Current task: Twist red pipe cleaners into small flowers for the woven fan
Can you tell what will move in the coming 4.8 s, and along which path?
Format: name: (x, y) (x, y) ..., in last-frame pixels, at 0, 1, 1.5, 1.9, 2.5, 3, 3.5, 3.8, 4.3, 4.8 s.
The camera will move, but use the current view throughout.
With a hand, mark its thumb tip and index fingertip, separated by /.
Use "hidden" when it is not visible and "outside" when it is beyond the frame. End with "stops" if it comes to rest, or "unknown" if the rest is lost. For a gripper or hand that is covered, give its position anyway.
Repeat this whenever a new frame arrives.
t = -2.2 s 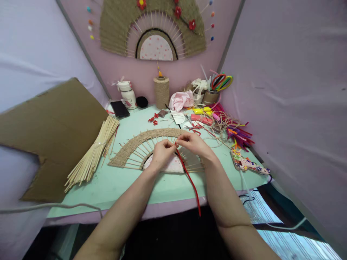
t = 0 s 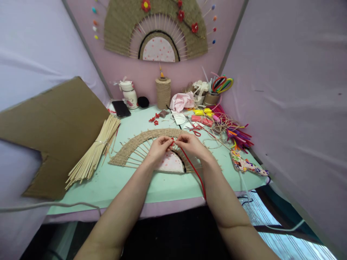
red pipe cleaner: (192, 165) (184, 168) (182, 175) (152, 162) (151, 143) (156, 137) (155, 136) (154, 136) (150, 136) (151, 137)
right hand: (175, 142)/(176, 145) (176, 142)/(177, 142) (175, 141)/(173, 140) (177, 145)/(177, 145) (180, 144)/(180, 144) (180, 137)/(180, 140) (177, 140)/(177, 141) (176, 138)/(178, 141) (175, 136)/(179, 142) (177, 135)/(176, 135)

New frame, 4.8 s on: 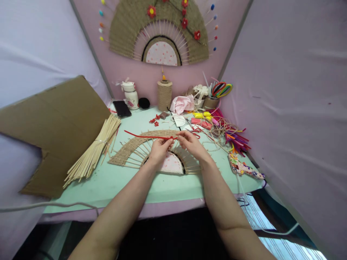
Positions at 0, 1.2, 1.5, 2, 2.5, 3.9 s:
right hand: (177, 136)/(176, 137) (176, 139)/(173, 140) (174, 140)/(172, 141) (173, 140)/(171, 142) (176, 141)/(175, 143) (178, 139)/(178, 141)

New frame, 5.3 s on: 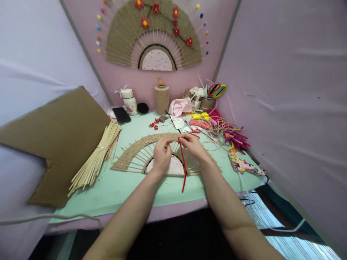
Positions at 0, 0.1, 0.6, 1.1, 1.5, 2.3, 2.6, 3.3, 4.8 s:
red pipe cleaner: (184, 160) (184, 162) (175, 166) (178, 167) (174, 147) (172, 144) (171, 144) (172, 142) (174, 147)
left hand: (170, 144)/(175, 142) (172, 142)/(171, 139) (178, 145)/(174, 142) (175, 142)/(173, 143) (172, 142)/(171, 145) (172, 143)/(170, 143) (170, 141)/(169, 141) (173, 144)/(169, 138) (175, 149)/(175, 150)
right hand: (178, 139)/(179, 141) (177, 140)/(178, 142) (180, 136)/(177, 143) (176, 142)/(177, 145) (173, 146)/(174, 148) stops

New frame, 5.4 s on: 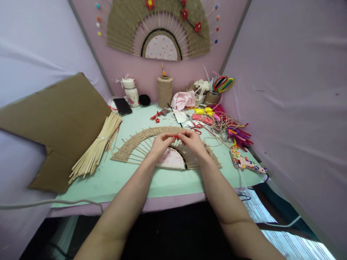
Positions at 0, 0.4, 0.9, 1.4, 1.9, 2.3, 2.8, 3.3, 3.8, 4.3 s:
red pipe cleaner: (177, 136) (185, 146) (183, 152) (188, 149) (178, 154) (172, 153) (171, 155) (168, 154) stops
right hand: (178, 134)/(178, 137) (181, 134)/(177, 134) (178, 141)/(175, 140) (180, 135)/(179, 136) (176, 136)/(179, 138) (175, 133)/(176, 137) (179, 138)/(176, 136) (181, 141)/(179, 140) (181, 138)/(179, 138) (180, 137)/(180, 139)

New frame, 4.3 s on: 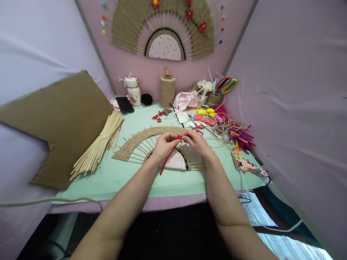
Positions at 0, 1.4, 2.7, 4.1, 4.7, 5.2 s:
red pipe cleaner: (170, 152) (178, 142) (178, 154) (184, 150) (180, 137) (177, 139)

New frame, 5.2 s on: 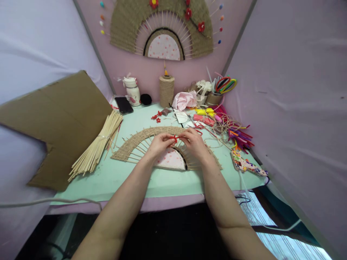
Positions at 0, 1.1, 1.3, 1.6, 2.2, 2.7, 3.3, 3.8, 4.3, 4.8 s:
red pipe cleaner: (176, 139) (177, 135) (177, 135) (171, 133) (168, 133) (164, 131) (167, 135) (165, 134) (167, 129) (174, 133)
right hand: (181, 137)/(178, 138) (180, 135)/(178, 135) (180, 135)/(177, 135) (178, 135)/(177, 134) (179, 135)/(176, 135) (177, 135)/(176, 136) (177, 135)/(176, 136) (176, 136)/(175, 136) (178, 136)/(182, 140) (180, 138)/(185, 140)

